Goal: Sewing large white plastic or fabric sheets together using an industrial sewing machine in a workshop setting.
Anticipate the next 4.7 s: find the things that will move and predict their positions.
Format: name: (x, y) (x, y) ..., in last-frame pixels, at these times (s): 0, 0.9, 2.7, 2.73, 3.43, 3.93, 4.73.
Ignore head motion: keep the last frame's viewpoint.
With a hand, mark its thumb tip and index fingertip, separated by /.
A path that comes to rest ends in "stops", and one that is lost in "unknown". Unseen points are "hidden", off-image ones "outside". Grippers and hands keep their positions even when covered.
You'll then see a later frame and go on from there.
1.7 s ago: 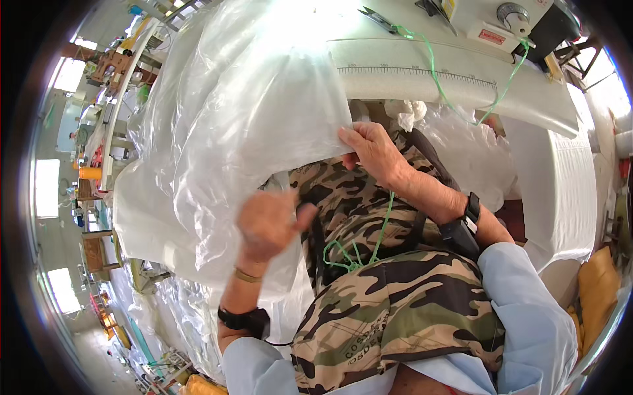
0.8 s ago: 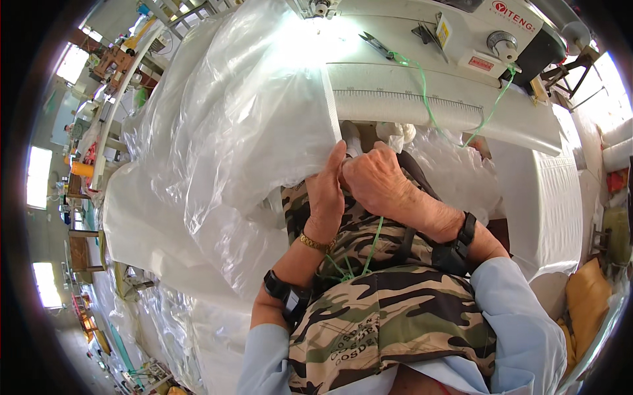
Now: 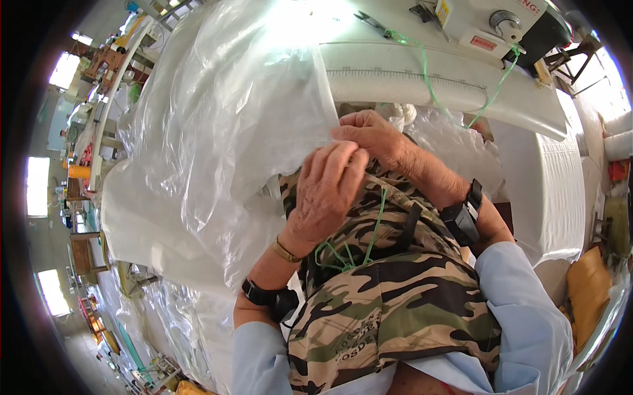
white sheet with clear plastic layer: (237, 123) (230, 99) (196, 81) (196, 82) (198, 85) (193, 80) (192, 77)
left hand: (363, 181)/(366, 157) (326, 153)/(327, 154) (304, 38)/(298, 39) (304, 38)/(298, 40) (302, 39)/(296, 34) (294, 42)/(295, 36) (291, 32)/(287, 27)
right hand: (332, 133)/(340, 146) (309, 54)/(315, 40) (313, 31)/(318, 34) (314, 31)/(318, 33) (321, 36)/(318, 30) (325, 43)/(324, 40) (329, 44)/(325, 41)

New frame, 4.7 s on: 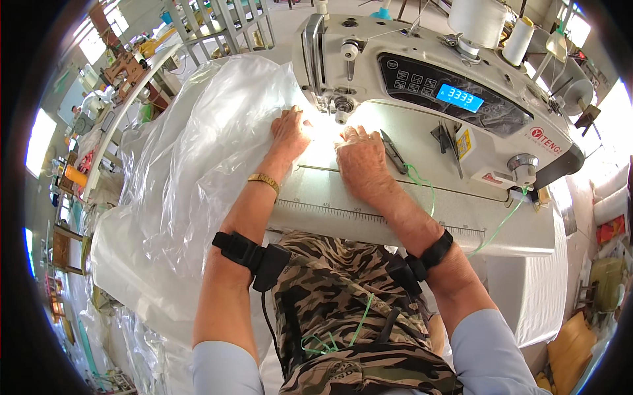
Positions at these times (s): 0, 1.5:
white sheet with clear plastic layer: (203, 153) (193, 138)
left hand: (310, 126)/(306, 117) (315, 295)/(390, 201)

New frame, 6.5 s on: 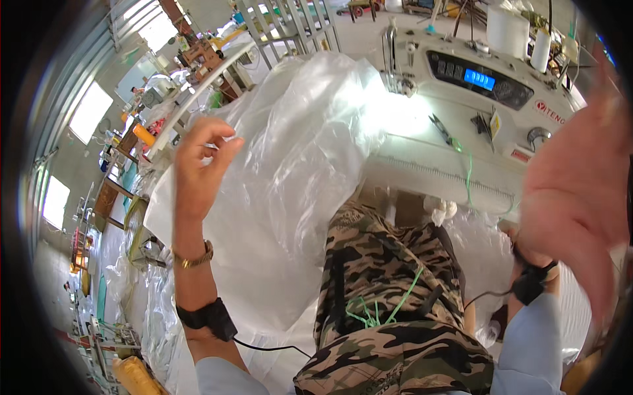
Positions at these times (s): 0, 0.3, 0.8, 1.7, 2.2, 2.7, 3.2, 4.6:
white sheet with clear plastic layer: (297, 158) (297, 158) (305, 140) (314, 185) (318, 193) (311, 196) (315, 194) (317, 189)
left hand: (238, 141)/(233, 135) (250, 151)/(239, 147) (283, 160)/(269, 154) (152, 244)/(145, 231) (319, 190)/(317, 163) (266, 219)/(261, 197) (314, 228)/(307, 228) (366, 235)/(363, 237)

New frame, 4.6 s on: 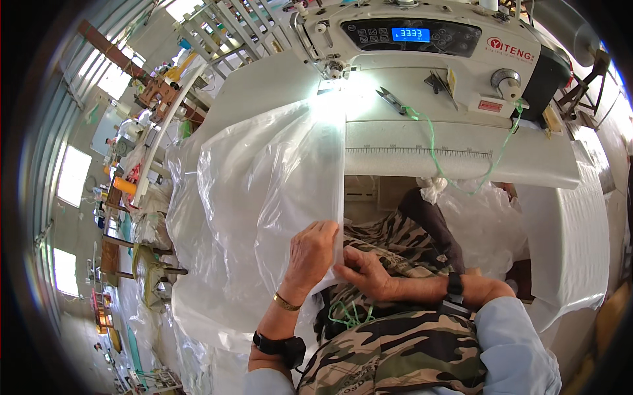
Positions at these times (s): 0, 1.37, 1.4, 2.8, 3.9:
white sheet with clear plastic layer: (262, 202) (267, 213) (267, 212) (265, 177) (281, 158)
left hand: (333, 231)/(330, 234) (340, 253)/(341, 225) (341, 253)/(340, 225) (328, 203)/(330, 193) (284, 136)/(279, 125)
right hand: (336, 268)/(339, 266) (341, 125)/(342, 124) (340, 126)/(341, 124) (329, 151)/(335, 114) (345, 127)/(343, 120)

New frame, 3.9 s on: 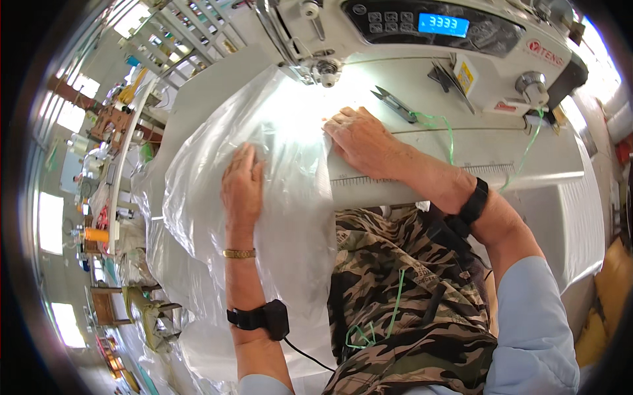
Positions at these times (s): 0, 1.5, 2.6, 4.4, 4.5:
white sheet with clear plastic layer: (262, 193) (267, 192) (292, 251) (293, 263) (294, 263)
left hand: (260, 161)/(251, 147) (247, 150)/(240, 134) (374, 280)/(363, 269) (364, 295)/(359, 295) (364, 294)/(358, 292)
right hand: (337, 142)/(333, 132) (316, 265)/(310, 253) (395, 279)/(398, 261) (375, 303)/(368, 293) (375, 305)/(368, 293)

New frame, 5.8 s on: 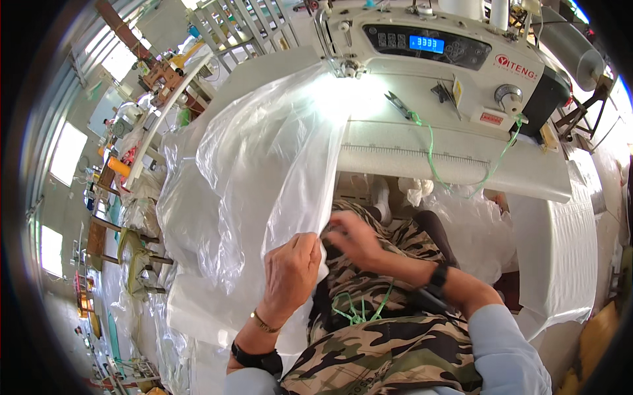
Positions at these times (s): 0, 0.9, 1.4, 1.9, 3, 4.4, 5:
white sheet with clear plastic layer: (262, 183) (256, 186) (248, 183) (254, 189) (260, 192) (262, 173) (266, 172)
left hand: (320, 246)/(311, 248) (330, 263)/(330, 261) (331, 261)/(329, 262) (339, 261)/(337, 259) (347, 264)/(344, 260) (321, 260)/(320, 248) (330, 259)/(329, 241)
right hand: (324, 246)/(325, 239) (361, 136)/(349, 131) (359, 131)/(343, 130) (367, 121)/(353, 115) (370, 120)/(361, 116) (343, 136)/(345, 135) (341, 132)/(340, 123)

